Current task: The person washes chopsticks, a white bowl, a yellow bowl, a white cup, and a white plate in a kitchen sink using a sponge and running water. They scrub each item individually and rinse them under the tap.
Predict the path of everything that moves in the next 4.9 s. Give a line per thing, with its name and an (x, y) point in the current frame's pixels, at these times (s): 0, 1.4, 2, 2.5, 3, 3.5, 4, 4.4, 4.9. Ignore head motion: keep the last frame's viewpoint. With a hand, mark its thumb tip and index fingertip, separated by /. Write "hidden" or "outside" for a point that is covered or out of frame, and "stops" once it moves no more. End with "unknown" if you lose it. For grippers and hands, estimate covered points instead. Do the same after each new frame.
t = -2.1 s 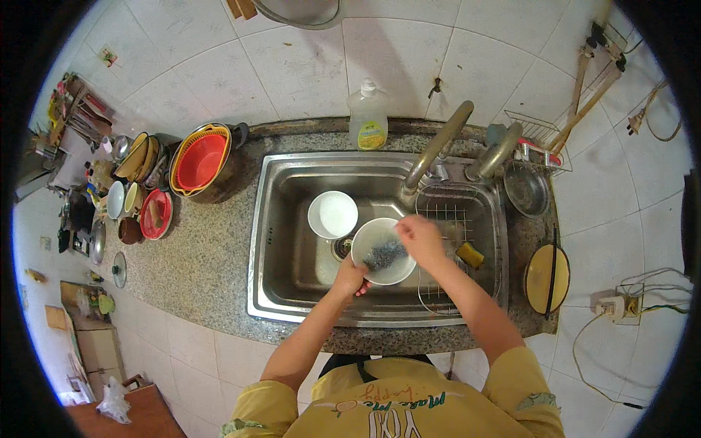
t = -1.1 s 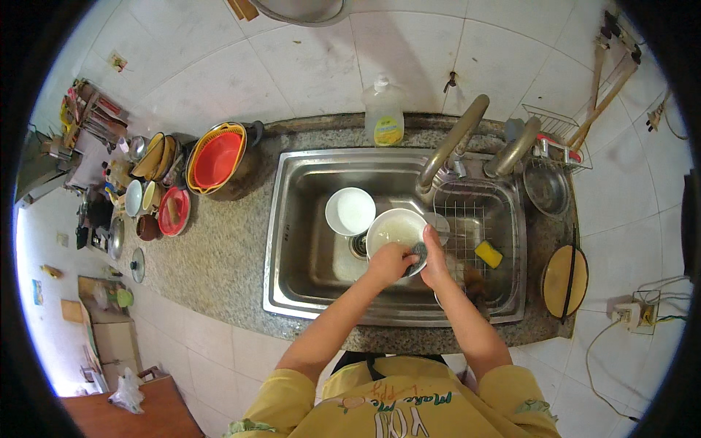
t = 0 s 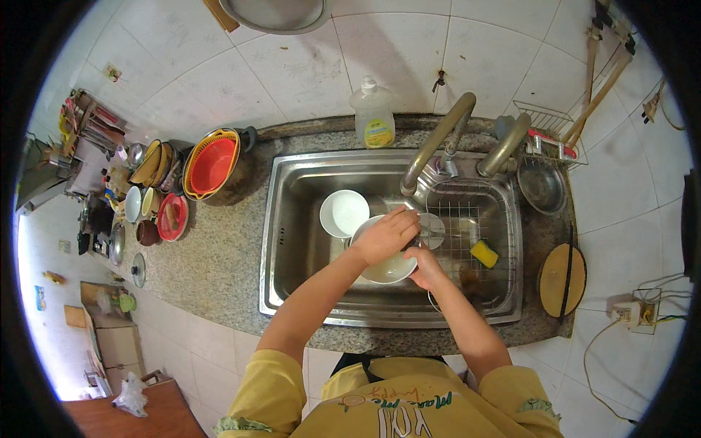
white bowl: (383, 252) (381, 240) (339, 238) (340, 269) (333, 270) stops
steel wool scrubber: (410, 240) hidden (319, 238) (324, 275) (349, 266) (384, 253) (390, 253) (396, 257) (395, 236)
yellow bowl with white inside: hidden (383, 261) (383, 261) (388, 258) (391, 262) (384, 252) (389, 244) stops
left hand: (408, 238)/(417, 226) (360, 249)/(355, 228) (319, 246)/(315, 231) (322, 272)/(320, 269) (322, 272)/(315, 260) (385, 259)/(379, 250) (390, 254)/(385, 246) (394, 262)/(398, 250) (386, 252)/(392, 241)
right hand: (406, 255)/(404, 235) (398, 237)/(397, 243) (392, 251)/(392, 231) (394, 269)/(397, 272) (401, 274)/(413, 258) (394, 248)/(403, 237) (404, 238)/(409, 228) (407, 231)/(411, 221) (404, 230)/(408, 220)

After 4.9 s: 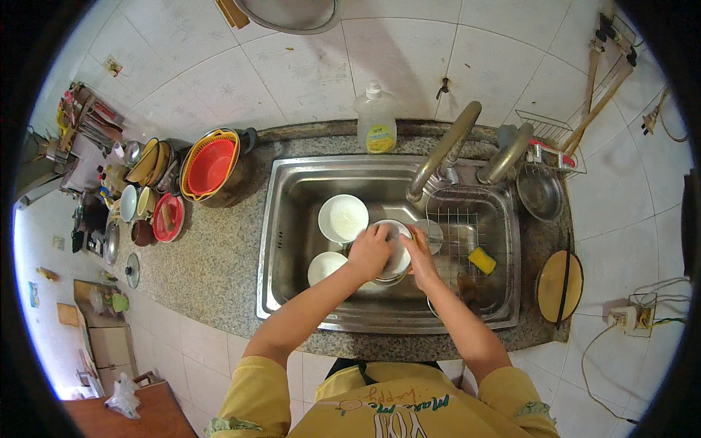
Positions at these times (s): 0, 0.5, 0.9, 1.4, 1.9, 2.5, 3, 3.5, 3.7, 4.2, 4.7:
steel wool scrubber: (394, 243) (381, 234) (391, 261) (370, 235) (385, 254) (377, 251) (380, 250) (389, 251) (387, 251) (399, 223) (411, 252)
yellow bowl with white inside: (390, 247) (386, 253) (391, 234) (388, 243) (385, 231) (379, 226) (387, 221) (401, 222) (399, 223) (399, 234) (395, 237)
left hand: (385, 258)/(392, 247) (385, 238)/(378, 228) (387, 252)/(386, 258) (374, 233)/(364, 231) (376, 247)/(375, 243) (371, 243)/(367, 239) (377, 239)/(378, 241) (387, 237)/(388, 243) (386, 236)/(388, 241) (403, 239)/(390, 208) (408, 256)/(408, 241)
right hand: (404, 237)/(407, 226) (398, 248)/(398, 228) (404, 243)/(413, 217) (399, 241)/(403, 220) (400, 236)/(399, 230) (402, 231)/(405, 215) (412, 224)/(415, 230) (433, 196)/(436, 181) (425, 205)/(426, 194) (413, 218)/(411, 215) (416, 219)/(413, 216)

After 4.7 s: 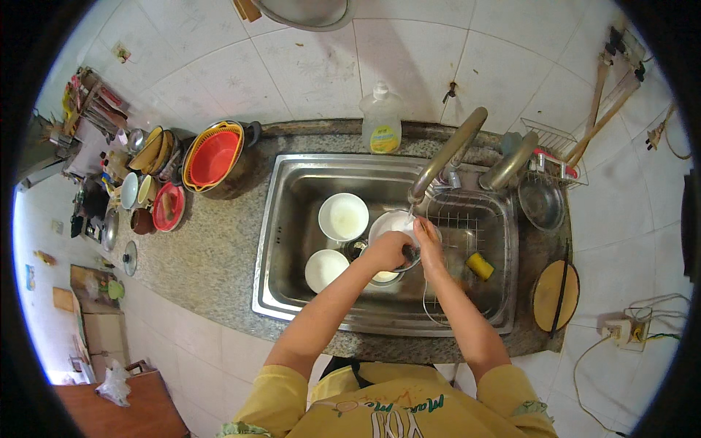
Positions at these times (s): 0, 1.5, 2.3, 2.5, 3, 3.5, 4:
steel wool scrubber: (410, 253) (382, 244) (392, 246) (406, 252) (382, 245) (384, 249) (386, 252)
yellow bowl with white inside: (394, 238) (397, 233) (398, 224) (401, 221) (392, 220) stops
left hand: (406, 257)/(407, 242) (386, 240)/(374, 247) (389, 236)/(392, 242) (398, 240)/(406, 244) (371, 234)/(364, 218) (381, 215)/(379, 205) (381, 240)/(376, 226)
right hand: (417, 220)/(414, 217) (408, 231)/(421, 211) (414, 227)/(420, 205) (417, 230)/(417, 218) (409, 224)/(412, 210) (411, 216)/(404, 198) (409, 221)/(406, 218)

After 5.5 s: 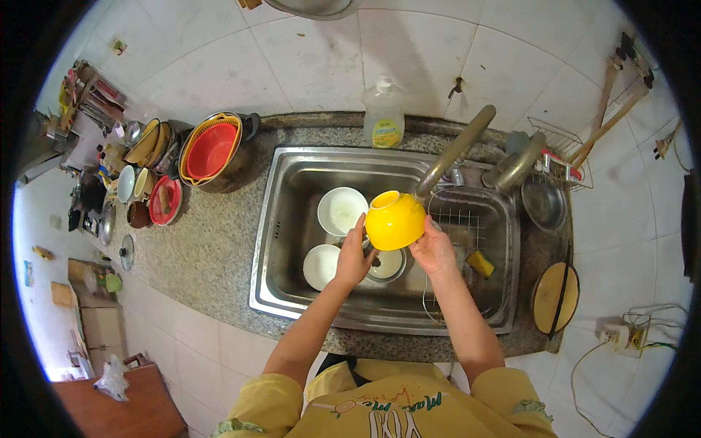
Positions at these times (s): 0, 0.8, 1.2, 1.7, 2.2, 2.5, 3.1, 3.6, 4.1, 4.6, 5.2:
steel wool scrubber: (371, 257) hidden hidden (385, 265) stops
yellow bowl with white inside: (395, 221) (423, 223) (408, 214) (410, 226) (399, 200) (397, 214) (399, 220) (401, 226) (401, 232) (403, 219) (397, 216)
left hand: (376, 252)/(362, 216) (400, 208)/(402, 195) (415, 216)/(413, 204) (376, 217)/(396, 212) (388, 211)/(397, 201) (374, 219)/(385, 209) (392, 261)/(402, 250) (412, 228)/(408, 230) (421, 214)/(421, 204) (396, 230)/(397, 229) (369, 230)/(370, 203)
right hand: (427, 216)/(417, 211) (455, 210)/(440, 208) (425, 211)/(419, 222) (440, 202)/(428, 201) (417, 213)/(421, 203) (432, 195)/(419, 190) (413, 197)/(406, 200) (417, 202)/(414, 202) (420, 210)/(412, 211) (427, 205)/(429, 196) (413, 213)/(411, 198)

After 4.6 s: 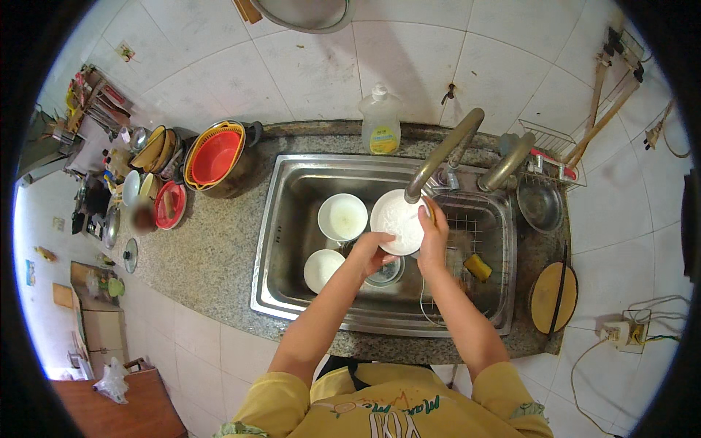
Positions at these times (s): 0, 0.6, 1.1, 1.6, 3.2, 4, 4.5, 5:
left hand: (394, 233)/(396, 233) (367, 233)/(367, 207) (370, 236)/(372, 211) (373, 232)/(375, 213) (384, 253)/(393, 244) (379, 223)/(381, 210) (377, 214)/(378, 210) (386, 230)/(390, 201)
right hand: (423, 208)/(425, 200) (410, 216)/(408, 202) (417, 227)/(416, 205) (417, 219)/(417, 201) (411, 208)/(407, 211) (404, 230)/(406, 210) (416, 233)/(411, 221) (410, 227)/(412, 213)

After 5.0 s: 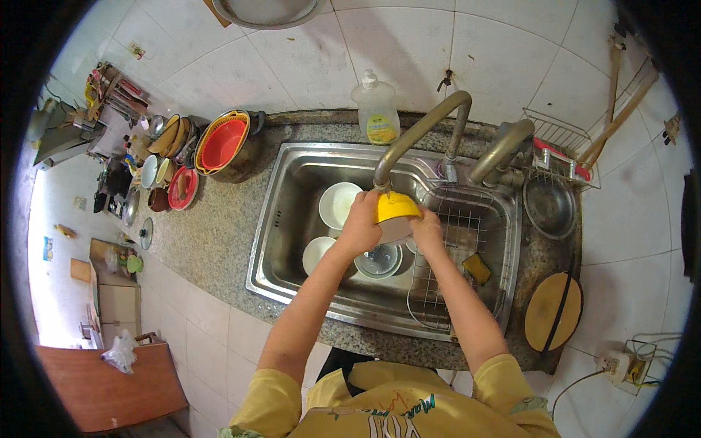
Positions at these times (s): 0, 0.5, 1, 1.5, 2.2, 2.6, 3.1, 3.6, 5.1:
steel wool scrubber: (376, 258) (376, 258) (376, 258) (376, 258) hidden hidden hidden hidden (394, 231)
yellow bowl with white inside: (395, 216) (411, 204) (408, 207) (358, 211) (179, 242) (142, 190) (168, 172) (164, 171) (148, 174)
white bowl with dark pattern: (378, 256) (378, 256) (378, 256) (378, 256) (395, 256) (406, 258) (413, 257) (408, 218) (395, 225)
left hand: (374, 221)/(380, 192) (387, 215)/(388, 207) (390, 229)/(379, 192) (347, 217)/(333, 188) (192, 246)/(206, 244) (145, 203)/(150, 196) (165, 175)/(170, 174) (160, 184)/(162, 183) (377, 218)/(372, 202)
right hand: (404, 220)/(408, 206) (418, 220)/(414, 209) (415, 200)/(412, 188) (396, 233)/(391, 229) (372, 263)/(385, 254) (391, 261)/(398, 258) (428, 259)/(430, 256) (427, 201)/(425, 203) (409, 222)/(417, 209)

